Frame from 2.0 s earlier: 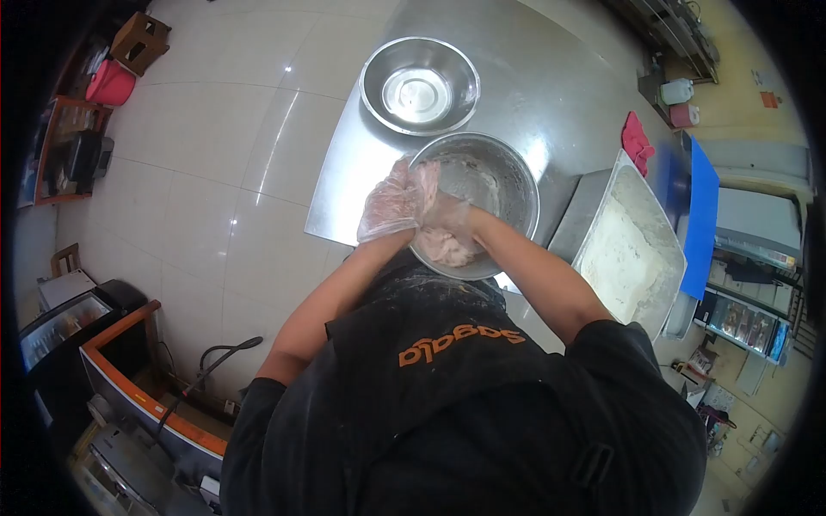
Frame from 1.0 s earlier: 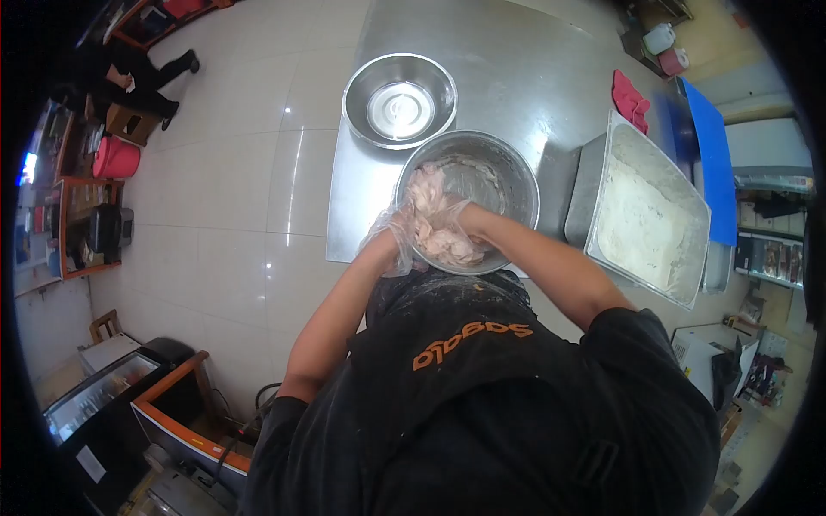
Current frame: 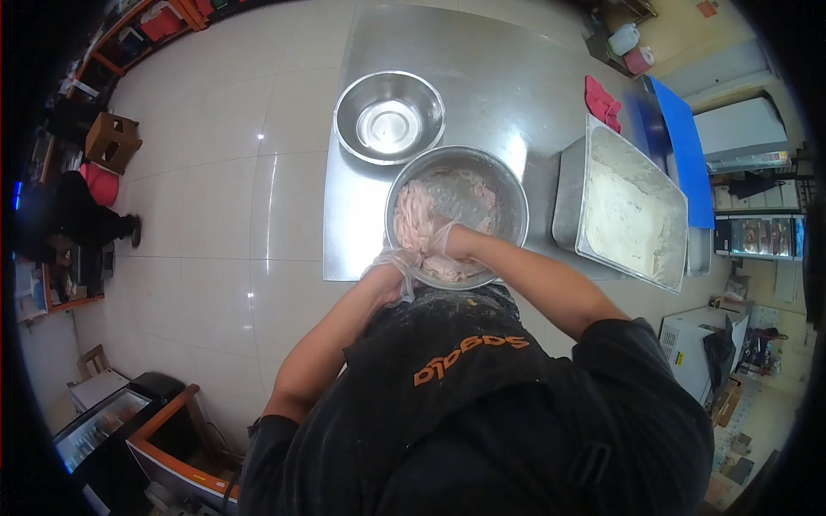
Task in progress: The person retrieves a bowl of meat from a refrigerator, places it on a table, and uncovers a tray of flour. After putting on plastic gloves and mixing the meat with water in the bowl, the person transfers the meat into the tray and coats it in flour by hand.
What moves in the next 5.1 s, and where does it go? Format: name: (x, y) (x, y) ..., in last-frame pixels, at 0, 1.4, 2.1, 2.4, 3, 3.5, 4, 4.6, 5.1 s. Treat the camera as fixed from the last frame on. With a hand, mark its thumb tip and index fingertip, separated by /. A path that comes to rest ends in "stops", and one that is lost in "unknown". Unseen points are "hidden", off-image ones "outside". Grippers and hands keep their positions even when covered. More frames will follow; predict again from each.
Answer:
large metal mixing bowl: (457, 217) (445, 226) (455, 244) (458, 241) (468, 229) (571, 175) (688, 203) (703, 226) (707, 215)
pile of raw meat pieces: (426, 232) (420, 251) (433, 245) (445, 235) (451, 229) (533, 175) (653, 192) (645, 216) (615, 201)
left hand: (420, 245)/(427, 248) (405, 253)/(410, 250) (419, 250)/(417, 247) (417, 256)/(425, 262) (428, 253)/(435, 249) (509, 210)/(496, 147) (717, 222)/(735, 210) (721, 231)/(735, 236) (718, 228)/(730, 237)
right hand: (423, 249)/(411, 227) (421, 257)/(424, 238) (459, 262)/(454, 239) (425, 270)/(423, 252) (433, 261)/(437, 234) (597, 178)/(608, 130) (707, 192)/(708, 175) (689, 230)/(697, 207) (672, 200)/(664, 191)

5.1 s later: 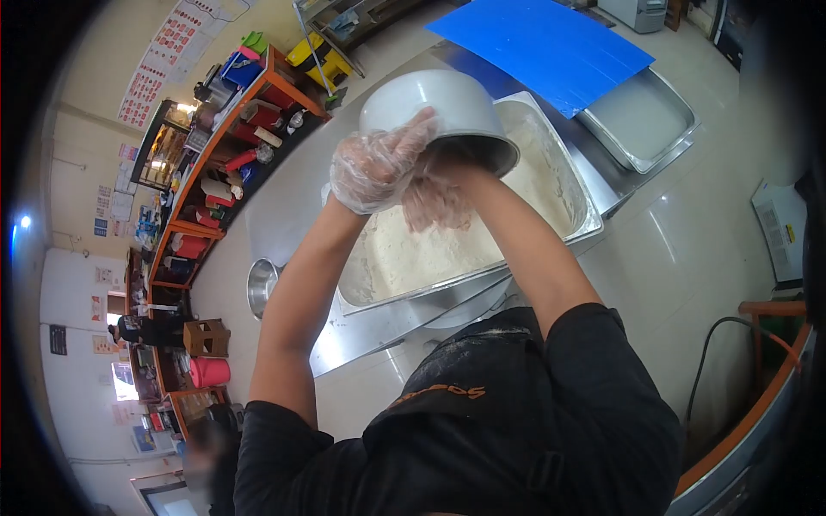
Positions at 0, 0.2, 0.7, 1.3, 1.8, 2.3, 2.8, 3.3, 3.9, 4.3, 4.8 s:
large metal mixing bowl: (436, 126) (391, 135) (305, 163) (267, 253) (312, 307) (295, 309) (295, 309) hidden hidden hidden hidden
pile of raw meat pieces: (434, 204) (445, 242) (457, 239) (457, 239) (457, 239) (457, 239) (457, 239) hidden hidden hidden hidden
left hand: (397, 148)/(430, 121) (335, 150)/(353, 113) (257, 201)/(249, 172) (225, 283)/(217, 274) (272, 333)/(272, 330) (274, 331)/(251, 322) (298, 289)/(283, 271) (630, 192)/(621, 160) unknown
right hand: (409, 167)/(415, 160) (421, 227)/(428, 221) (349, 184)/(342, 171) (414, 223)/(423, 215) (246, 290)/(256, 298) (277, 317)/(289, 313) (295, 384)/(286, 349) (749, 383)/(753, 364) unknown

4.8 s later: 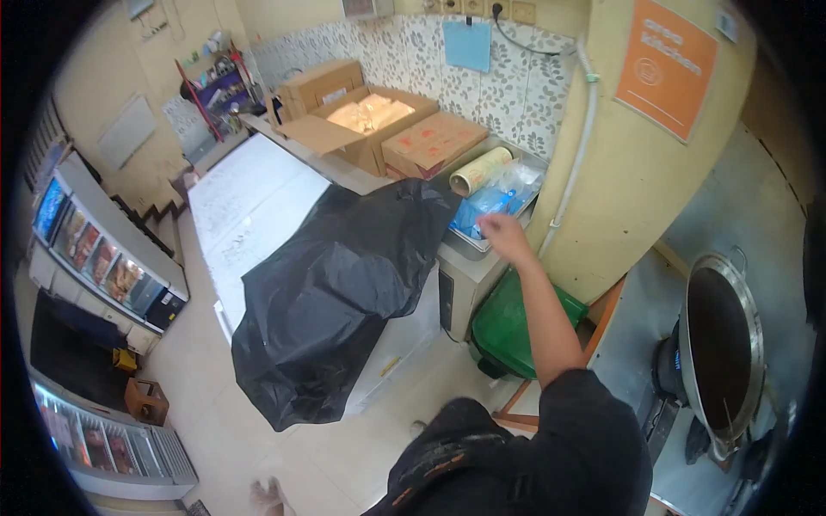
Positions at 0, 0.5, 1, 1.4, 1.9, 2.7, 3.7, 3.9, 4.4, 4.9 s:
left hand: (276, 478)/(259, 481) (257, 367)/(242, 365) (266, 412)/(245, 416) (266, 411)/(262, 410) (321, 261)/(305, 255) (431, 163)/(416, 154) outside outside unknown
right hand: (483, 229)/(481, 224) (483, 158)/(488, 160) (259, 422)/(234, 386) (273, 330)/(266, 317) (362, 202)/(361, 196) (432, 161)/(447, 153) outside unknown

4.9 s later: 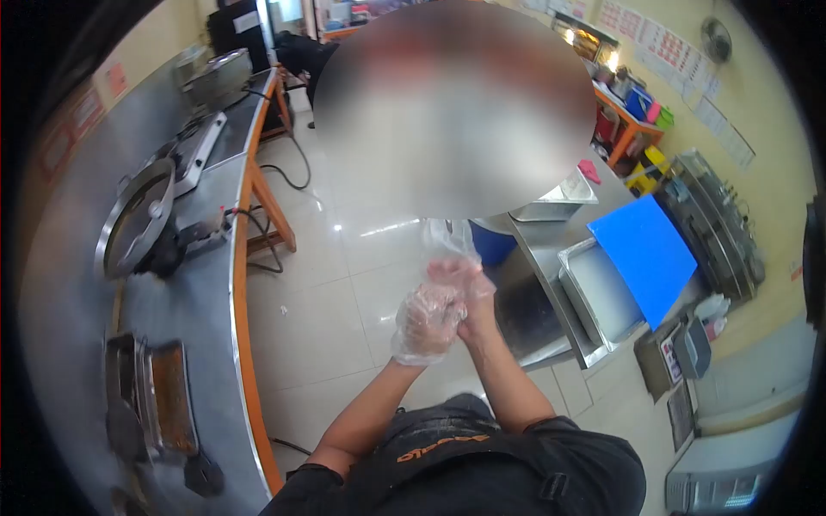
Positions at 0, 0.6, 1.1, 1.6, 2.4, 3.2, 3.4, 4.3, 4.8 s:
left hand: (458, 310)/(455, 303) (524, 135)/(523, 131) (553, 113)/(554, 109) (521, 99)/(523, 97) (542, 109)/(547, 107) (524, 149)/(523, 145) (530, 156)/(529, 156) (528, 150)/(540, 151) (516, 161)/(521, 169)
right hand: (481, 267)/(452, 260) (522, 131)/(521, 125) (564, 106)/(568, 106) (549, 103)/(549, 109) (581, 106)/(579, 115) (547, 161)/(549, 165) (533, 154)/(538, 159) (552, 183)/(561, 187) (533, 166)/(529, 178)

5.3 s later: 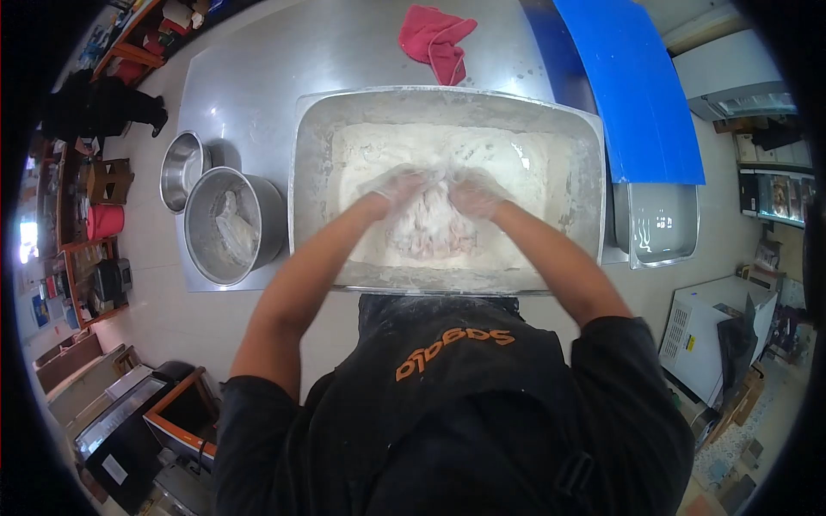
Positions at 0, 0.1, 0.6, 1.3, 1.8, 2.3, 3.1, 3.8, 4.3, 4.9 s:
pile of raw meat pieces: (432, 224) (431, 230) (441, 209) (433, 239) (432, 181) (430, 228) (441, 190) (447, 241) (448, 188) (437, 222)
left hand: (421, 183)/(430, 170) (400, 182)/(404, 177) (422, 212)/(414, 191) (396, 180)/(390, 186) (414, 208)/(405, 191) (401, 182)/(401, 177) (413, 186)/(410, 164) (413, 219)/(412, 218) (412, 193)/(389, 182) (392, 172)/(391, 169)
right hand: (456, 182)/(458, 179) (472, 184)/(471, 188) (460, 214)/(458, 181) (482, 187)/(490, 195) (458, 216)/(450, 177) (465, 184)/(461, 182) (476, 196)/(466, 166) (482, 223)/(480, 217) (473, 201)/(485, 177) (483, 178)/(483, 185)

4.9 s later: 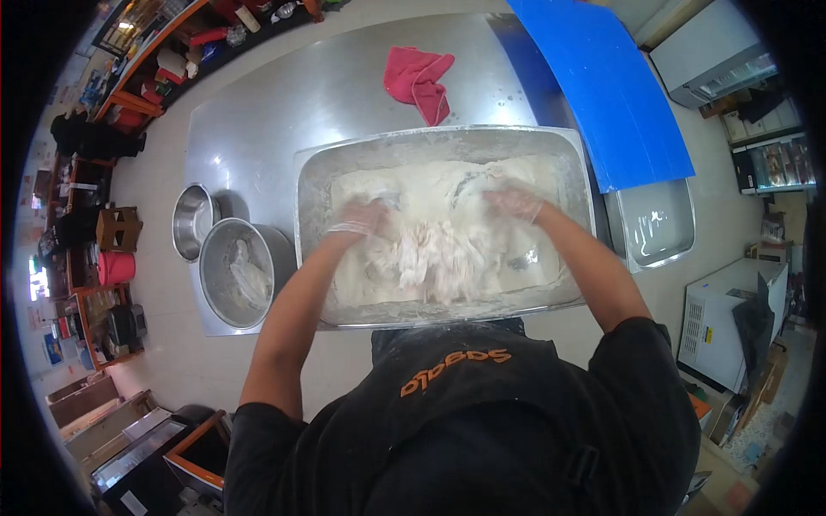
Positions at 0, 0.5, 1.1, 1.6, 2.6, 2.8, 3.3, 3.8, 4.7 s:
pile of raw meat pieces: (436, 255) (441, 239) (429, 234) (436, 266) (430, 246) (431, 246) (432, 279) (443, 242) (441, 276)
left hand: (390, 212)/(389, 210) (418, 247)/(420, 237) (387, 204)/(384, 195) (406, 236)/(406, 236) (384, 196)/(379, 185) (400, 188)/(384, 184) (410, 253)/(414, 251) (390, 238)/(391, 227) (429, 265)/(437, 272)
right hand: (475, 208)/(476, 215) (462, 238)/(451, 226) (467, 190)/(475, 190) (470, 252)/(469, 242) (486, 206)/(483, 196) (444, 184)/(453, 171) (459, 261)/(450, 248) (472, 236)/(469, 199) (455, 261)/(447, 255)

